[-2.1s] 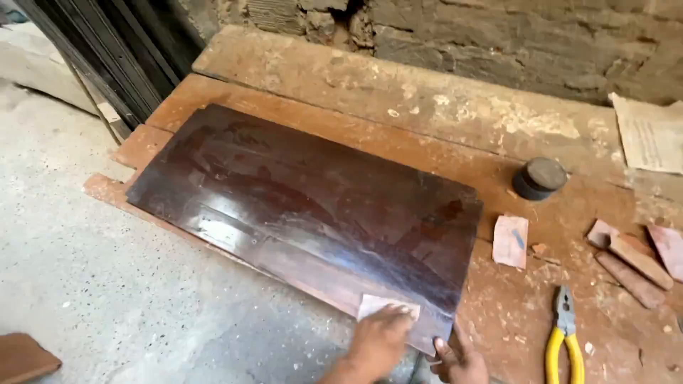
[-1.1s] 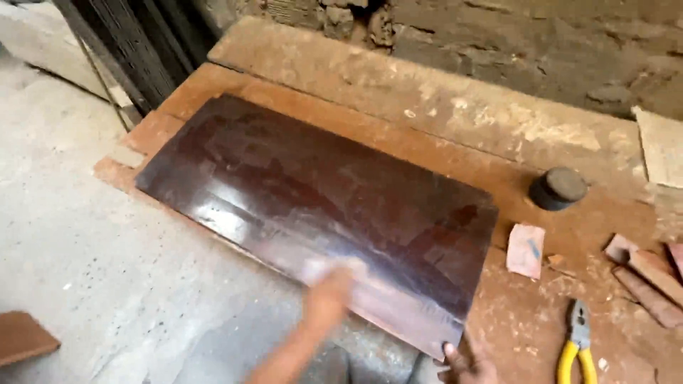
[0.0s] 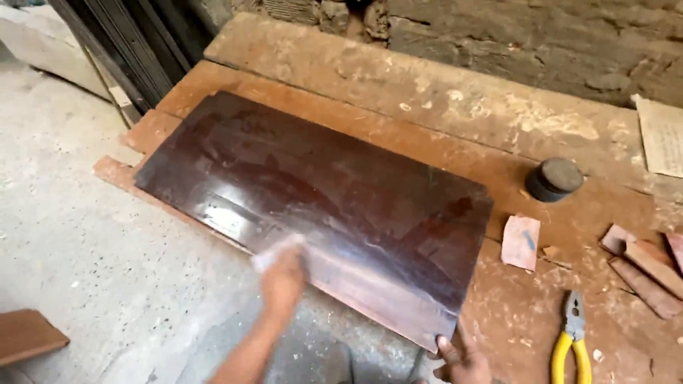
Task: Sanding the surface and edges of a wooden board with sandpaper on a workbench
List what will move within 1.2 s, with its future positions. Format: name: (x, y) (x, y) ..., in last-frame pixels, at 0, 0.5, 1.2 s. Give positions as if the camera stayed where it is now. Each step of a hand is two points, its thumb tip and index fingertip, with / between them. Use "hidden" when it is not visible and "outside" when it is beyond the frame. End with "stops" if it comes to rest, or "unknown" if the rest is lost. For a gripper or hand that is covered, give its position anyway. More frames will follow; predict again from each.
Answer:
pinkish sandpaper piece: (279, 254) (301, 278) (349, 302)
left hand: (293, 261)/(297, 259) (320, 290)/(324, 286) (366, 321)/(371, 307)

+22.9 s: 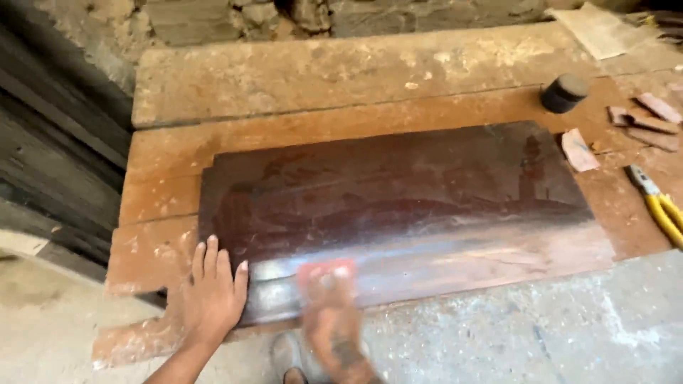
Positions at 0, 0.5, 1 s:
pinkish sandpaper piece: (326, 275) (400, 261) (444, 255)
right hand: (335, 300)/(321, 277) (410, 269)/(389, 260) (444, 265)/(429, 250)

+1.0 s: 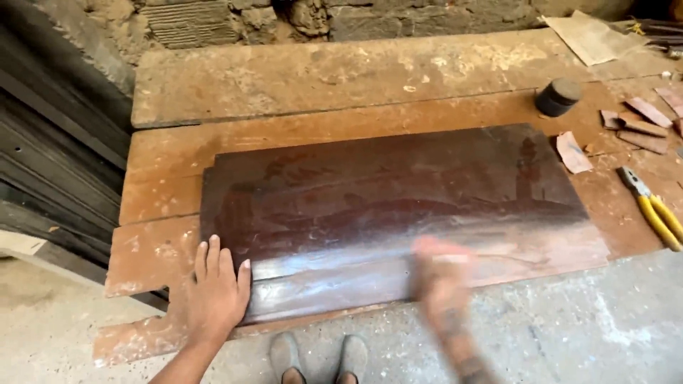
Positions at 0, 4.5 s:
pinkish sandpaper piece: (443, 253) (607, 275)
left hand: (247, 265)/(226, 252) (519, 265)/(505, 257)
right hand: (443, 263)/(428, 249) (580, 281)/(573, 259)

